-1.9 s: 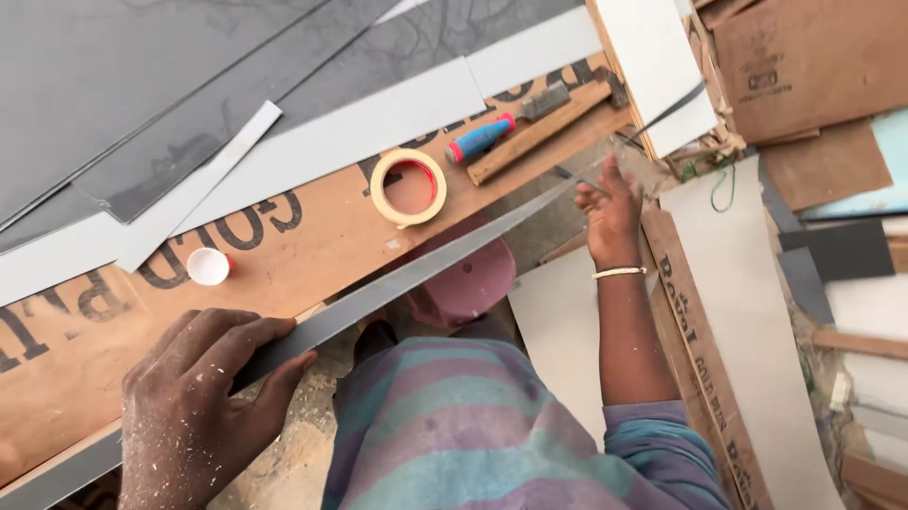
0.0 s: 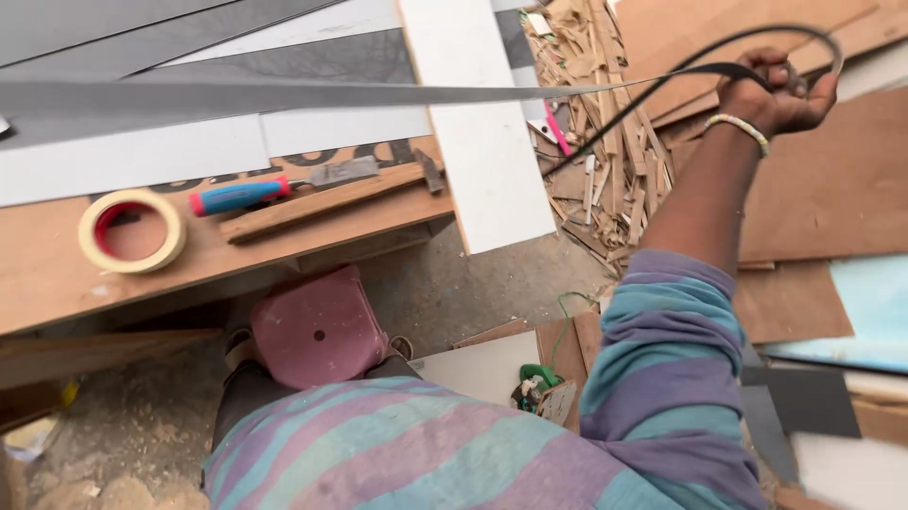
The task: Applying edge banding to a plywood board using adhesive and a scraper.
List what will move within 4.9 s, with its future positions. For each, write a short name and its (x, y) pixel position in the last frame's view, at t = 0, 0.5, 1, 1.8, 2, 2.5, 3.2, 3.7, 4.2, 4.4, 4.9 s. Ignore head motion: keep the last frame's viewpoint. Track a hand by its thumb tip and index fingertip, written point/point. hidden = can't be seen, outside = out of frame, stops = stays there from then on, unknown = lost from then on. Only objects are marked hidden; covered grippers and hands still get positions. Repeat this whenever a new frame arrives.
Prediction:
long dark grey edge banding strip: (383, 95) (405, 121) (298, 105) (211, 109) (231, 108) (248, 113) (270, 133) (248, 140) (239, 127) stops
chisel with blue and red handle: (281, 186) (281, 186) (281, 186) (331, 125) (324, 122) (232, 140) (6, 62) outside outside outside outside
roll of masking tape: (132, 232) (132, 232) (132, 232) (132, 232) (132, 232) (187, 157) (102, 146) stops
right hand: (845, 68)/(801, 88) (749, 119)/(746, 121) (616, 73)/(607, 79) (359, 168)/(354, 138) (363, 171)/(348, 143) (298, 215)/(269, 202) (292, 189)/(302, 157) (304, 107)/(308, 68) (299, 104)/(302, 62) (291, 101)/(296, 60) (306, 104)/(303, 66)

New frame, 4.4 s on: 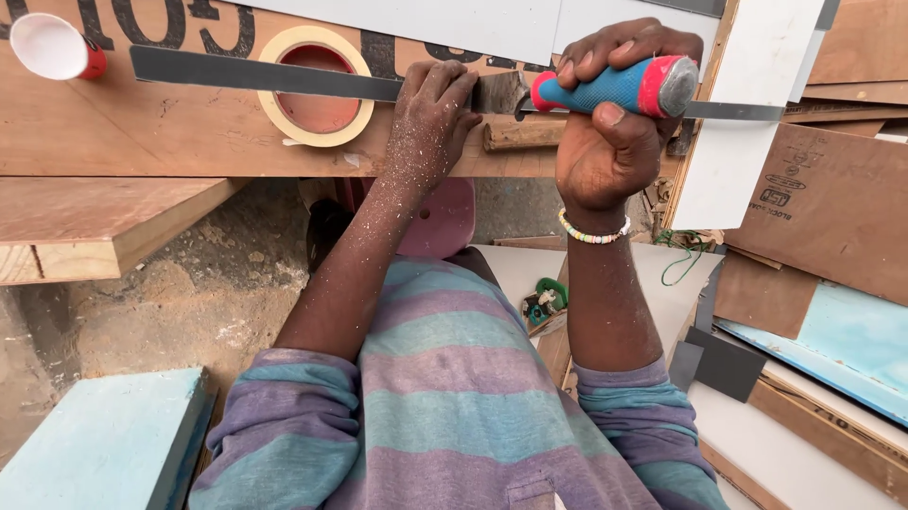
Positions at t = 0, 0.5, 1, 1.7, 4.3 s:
long dark grey edge banding strip: (468, 95) (461, 93) (455, 90) (445, 91) (445, 91)
chisel with blue and red handle: (575, 91) (551, 100) (531, 98) (555, 76) (612, 75)
hammer with wooden handle: (539, 135) (539, 135) (539, 135) (539, 135) (611, 199)
left hand: (472, 120)/(470, 73) (472, 116)/(471, 69) (471, 113)/(469, 65) (397, 113)/(385, 50) (597, 82)/(610, 74)
right hand: (596, 111)/(627, 61) (598, 113)/(616, 64) (597, 101)/(611, 54) (610, 67)/(618, 40) (562, 258)/(611, 223)

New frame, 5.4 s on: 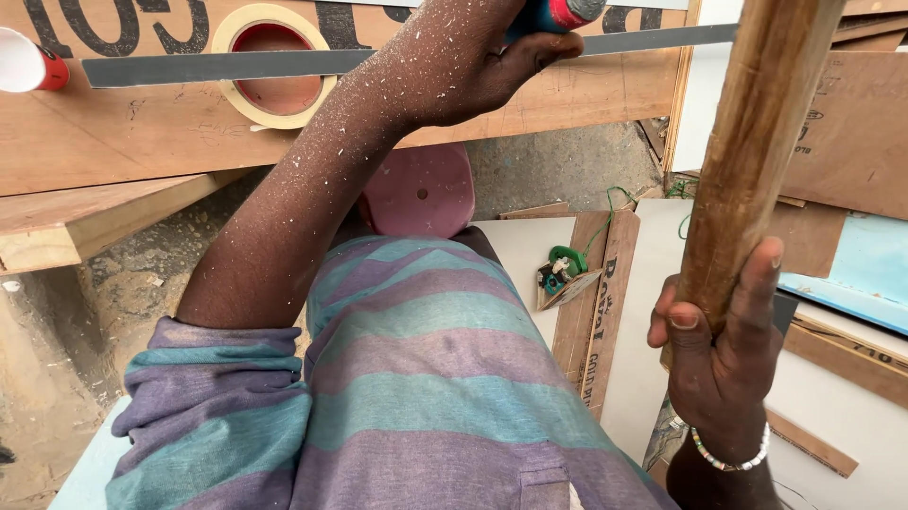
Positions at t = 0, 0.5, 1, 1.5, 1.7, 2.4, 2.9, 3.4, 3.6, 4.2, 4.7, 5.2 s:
short dark grey edge banding piece: hidden hidden hidden hidden hidden hidden (158, 185) (158, 185) (158, 185) (158, 185) (158, 185) (109, 182)
chisel with blue and red handle: (546, 17) (554, 14) (551, 24) (546, 14) (547, 19) (542, 27) (536, 22) (389, 158) (356, 234) (442, 286) (500, 26) outside
hammer with wooden handle: (752, 135) (707, 140) (830, 278) (731, 138) (828, 292) (775, 138) (804, 133) (578, 110) (541, 87) (588, 45) (590, 1) (590, 1)
left hand: (557, 56)/outside (558, 58)/outside (556, 72)/outside (551, 60)/outside (554, 67)/outside (550, 76)/outside (547, 69)/outside (458, 173)/(418, 107) (415, 219)/(376, 158) (429, 232)/(397, 212) (472, 248)/(397, 171) (391, 379)/(369, 364)
right hand: (676, 312)/(768, 240) (699, 305)/(786, 246) (742, 331)/(885, 316) (689, 314)/(770, 238) (696, 301)/(789, 245) (701, 312)/(782, 238) (688, 299)/(772, 228) (555, 212)/(576, 189) (537, 181)/(573, 132) (526, 158)/(569, 98) (523, 94)/(542, 76) (346, 129)/(350, 101)

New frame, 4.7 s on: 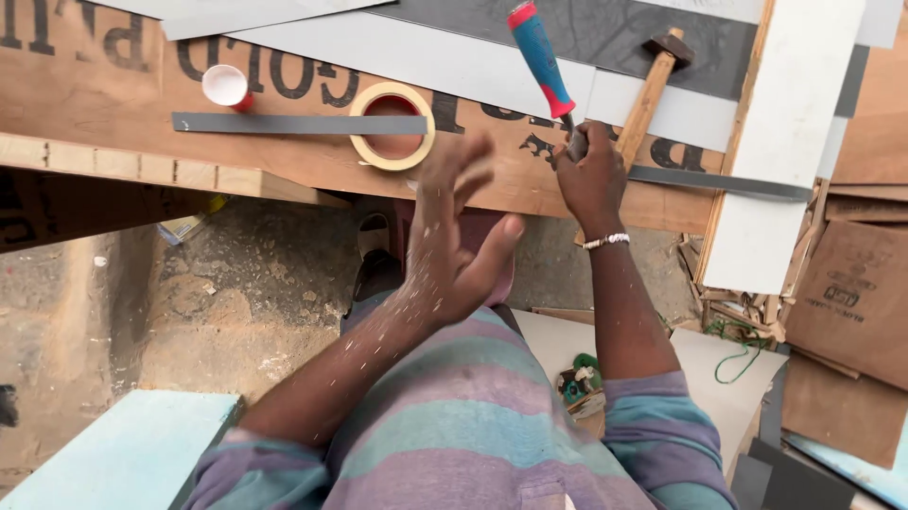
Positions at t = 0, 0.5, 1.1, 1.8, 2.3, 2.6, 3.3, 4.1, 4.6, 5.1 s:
short dark grey edge banding piece: (301, 125) (256, 107) (375, 55) (320, 30) stops
chisel with blue and red handle: (553, 88) (517, 11) stops
light grey laminate scraper strip: (270, 14) (270, 14) (270, 14) (270, 14) outside outside outside outside outside outside
narrow plywood board: (135, 184) (135, 184) (135, 184) (135, 184) (135, 184) (135, 184) (135, 184) (135, 184) (303, 193) (317, 204)
left hand: (510, 217)/(468, 144) (418, 312)/(407, 290) (127, 333)/(97, 321) (167, 296)/(172, 290) (192, 313)/(194, 317) (147, 273)/(152, 272) outside outside outside outside
right hand: (559, 149)/(577, 138) (414, 137)/(423, 117) (504, 138)/(515, 125) (378, 137)/(386, 129) outside outside (48, 190)/outside outside outside (322, 1)/outside

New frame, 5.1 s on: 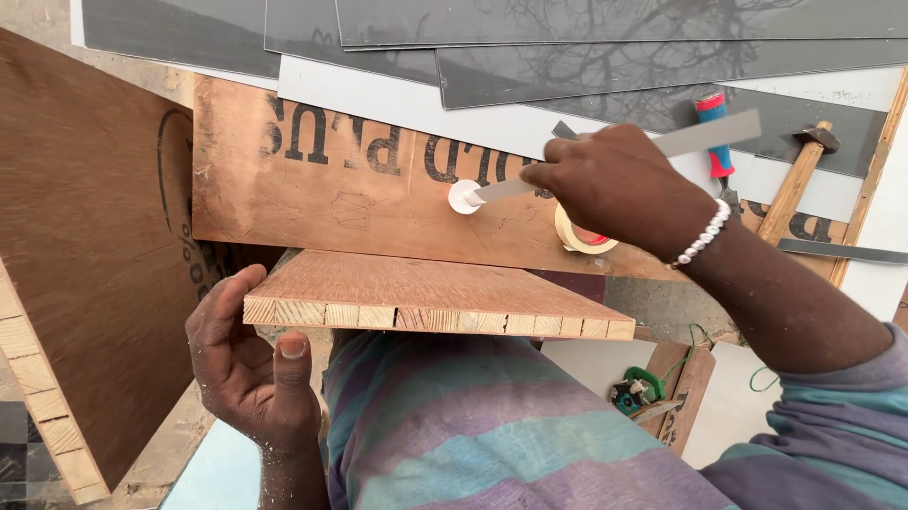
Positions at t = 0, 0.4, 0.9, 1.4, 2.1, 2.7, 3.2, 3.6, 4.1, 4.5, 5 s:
light grey laminate scraper strip: (617, 157) (571, 215) (542, 222) (614, 239) outside outside outside outside outside outside outside
narrow plywood board: (437, 297) (438, 302) (434, 309) (430, 318) (492, 398) (466, 394) (467, 390) (459, 392) (469, 385) (463, 382) (460, 379)
left hand: (294, 333)/(242, 288) (296, 333)/(253, 289) (285, 341)/(242, 294) (297, 348)/(258, 294) (379, 466)/(360, 444) (353, 458)/(345, 447) (352, 457)/(348, 443) (352, 460)/(347, 446) (346, 449)/(350, 441) (343, 446)/(351, 437) (347, 444)/(353, 428)
right hand: (558, 188)/(539, 178) (544, 234)/(536, 202) (538, 232)/(530, 206) (613, 234)/(601, 212) outside outside outside outside outside (532, 508)/(539, 507) (608, 475)/(623, 459)

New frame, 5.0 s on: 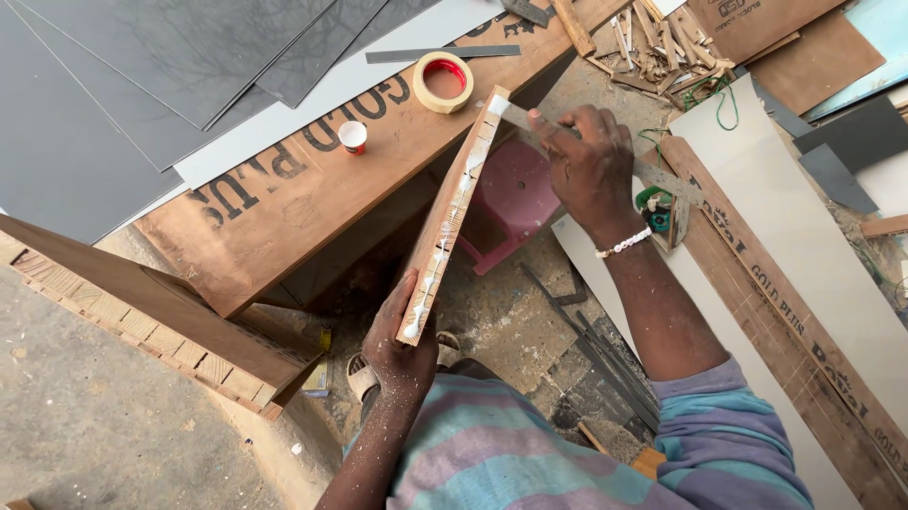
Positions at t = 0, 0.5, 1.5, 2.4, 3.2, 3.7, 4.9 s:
light grey laminate scraper strip: (546, 130) (563, 153) (550, 218) (565, 182) (563, 125) (534, 229) (565, 141)
right hand: (550, 141)/(529, 111) (542, 147)/(528, 133) (532, 203)/(510, 174) (544, 169)/(525, 136) (550, 123)/(529, 93) (522, 207)/(497, 183) (550, 135)/(527, 101)

